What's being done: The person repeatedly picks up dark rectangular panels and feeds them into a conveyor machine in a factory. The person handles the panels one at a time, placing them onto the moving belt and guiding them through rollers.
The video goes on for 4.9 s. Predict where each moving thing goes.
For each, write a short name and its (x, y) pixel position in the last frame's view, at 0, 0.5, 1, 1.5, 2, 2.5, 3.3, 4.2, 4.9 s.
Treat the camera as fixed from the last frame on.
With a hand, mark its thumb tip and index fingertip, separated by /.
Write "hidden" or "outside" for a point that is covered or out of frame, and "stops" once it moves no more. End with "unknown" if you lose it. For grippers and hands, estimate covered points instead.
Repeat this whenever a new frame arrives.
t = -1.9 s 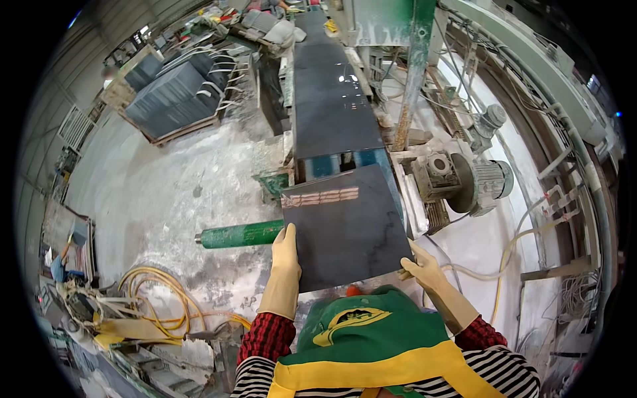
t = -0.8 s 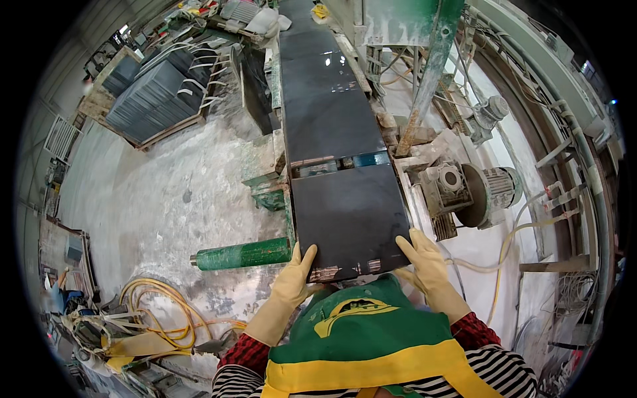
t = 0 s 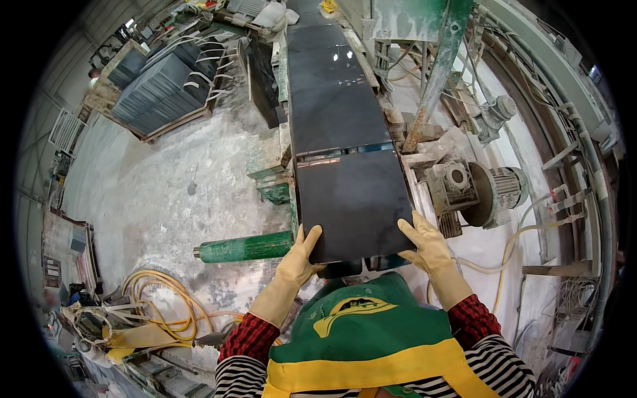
dark polished stone panel: (354, 204) (353, 193) (355, 192) (354, 197) (346, 195) (348, 183) stops
left hand: (325, 267)/(322, 227) (332, 239)/(318, 212) (331, 238)/(314, 209) (265, 311)/(244, 296) outside outside outside outside outside
right hand: (403, 253)/(402, 223) (399, 235)/(407, 204) (401, 235)/(400, 207) (368, 259)/(362, 234) (372, 250)/(363, 230) (353, 298)/(346, 289) (355, 317)/(344, 305) (395, 300)/(393, 286) (379, 300)/(375, 292)

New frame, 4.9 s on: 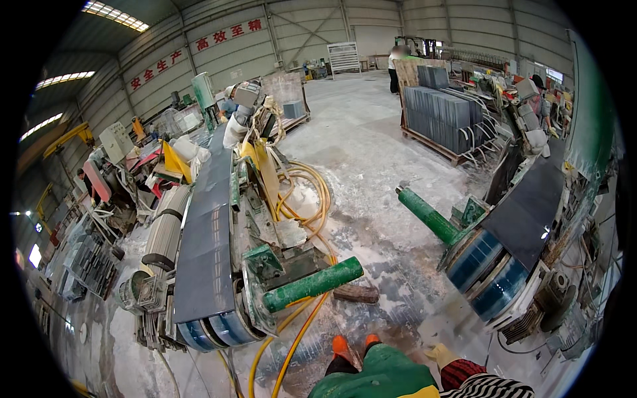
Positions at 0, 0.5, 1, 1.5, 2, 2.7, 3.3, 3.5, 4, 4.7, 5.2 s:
left hand: (288, 378)/(287, 377) (295, 384)/(293, 384) outside (300, 392)/(297, 393) (299, 396)/(298, 396) (303, 396)/(300, 395) (302, 397)/(301, 397) outside (300, 397)/(298, 396) (281, 381)/(282, 383) (221, 354)/(226, 350)
right hand: (421, 353)/(424, 348) (424, 357)/(428, 352) (433, 366)/(428, 358) (429, 363)/(424, 358) (428, 364)/(425, 359) (430, 368)/(428, 366) (427, 371)/(425, 368) (425, 373)/(422, 370) (423, 370)/(421, 364) (421, 362)/(423, 358) (431, 357)/(431, 354)

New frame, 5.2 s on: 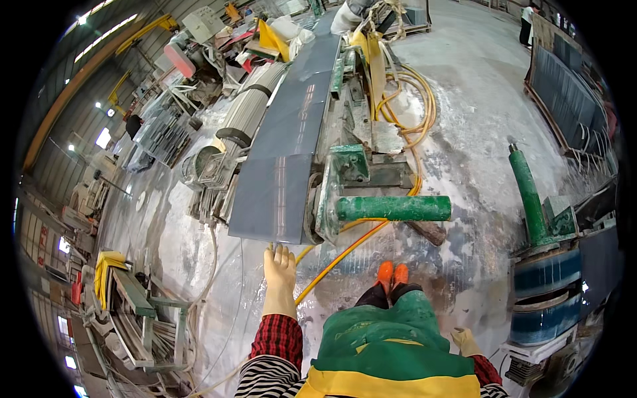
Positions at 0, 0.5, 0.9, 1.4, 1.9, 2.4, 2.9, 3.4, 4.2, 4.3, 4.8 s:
dark polished stone panel: (271, 199) (271, 195) (276, 194) (270, 197) (260, 187) (256, 188) (345, 139) (574, 231) (603, 279) (610, 271) (614, 264)
left hand: (267, 250)/(273, 246) (258, 244)/(271, 240) (260, 247)/(268, 244) (261, 251)/(269, 245) (263, 257)/(271, 251) (249, 262)/(260, 259) (282, 161)/(287, 166) (514, 188)/(511, 193) (565, 250)/(562, 246) (566, 251)/(567, 241) (531, 266)/(555, 264)
right hand: (451, 333)/(453, 329) (460, 314)/(462, 311) (440, 254)/(438, 247) (386, 208)/(380, 199) (307, 178)/(306, 167) (301, 185)/(310, 194) (368, 200)/(372, 192) (506, 304)/(530, 301) (523, 337)/(537, 347) (523, 342)/(542, 347) (529, 336)/(553, 329)

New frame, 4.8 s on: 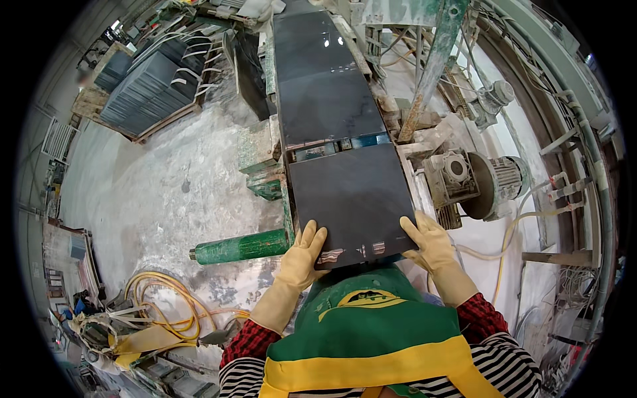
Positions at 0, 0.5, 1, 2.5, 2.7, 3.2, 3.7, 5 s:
dark polished stone panel: (351, 204) (349, 191) (355, 205) outside outside outside hidden hidden
left hand: (326, 270)/(324, 231) (320, 256)/(318, 219) (323, 244)/(318, 208) outside outside outside outside outside
right hand: (407, 252)/(404, 219) (400, 241)/(399, 207) (402, 229)/(400, 196) (283, 353)/(278, 347) (284, 356)/(279, 350) (278, 345)/(277, 339) (270, 344)/(268, 336) (239, 334)/(240, 329)

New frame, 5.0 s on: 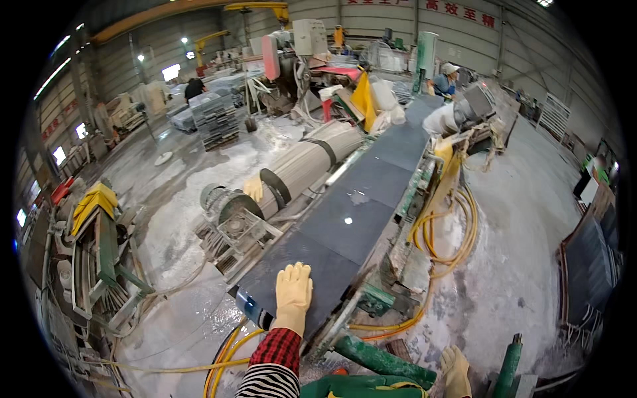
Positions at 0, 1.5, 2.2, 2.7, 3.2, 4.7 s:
dark polished stone panel: (297, 279) (297, 279) (297, 279) (295, 293) (289, 297) (443, 353)
left hand: (311, 281)/(309, 269) (305, 287)/(302, 275) (270, 267)/(267, 254) (247, 288)/(246, 274) (257, 311)/(243, 307) (357, 285)/(357, 280)
right hand: (456, 347)/(452, 345) (433, 351)/(431, 349) (433, 358)/(431, 356) (426, 349)/(423, 346) (399, 329)/(394, 325) (410, 377)/(407, 373)

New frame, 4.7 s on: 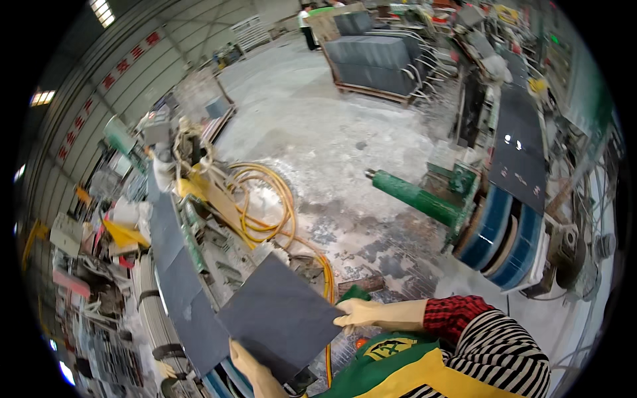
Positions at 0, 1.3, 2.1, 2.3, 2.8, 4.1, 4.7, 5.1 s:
dark polished stone panel: (282, 316) (502, 229) (502, 223) (505, 221) (517, 213) (508, 210) (508, 210) (509, 204)
left hand: (233, 341)/(235, 335) (477, 203)/(470, 196) (481, 212)/(476, 197) (479, 205)/(476, 190) (394, 213)/(388, 208) (225, 350)/(213, 346) (226, 353)/(218, 349) (246, 332)/(237, 327)
right hand: (335, 323)/(335, 320) (517, 281)/(519, 277) (517, 275)/(525, 268) (520, 276)/(530, 267) (481, 241)/(484, 228) (458, 253)/(463, 242) (464, 246)/(472, 225) (492, 206)/(502, 200)

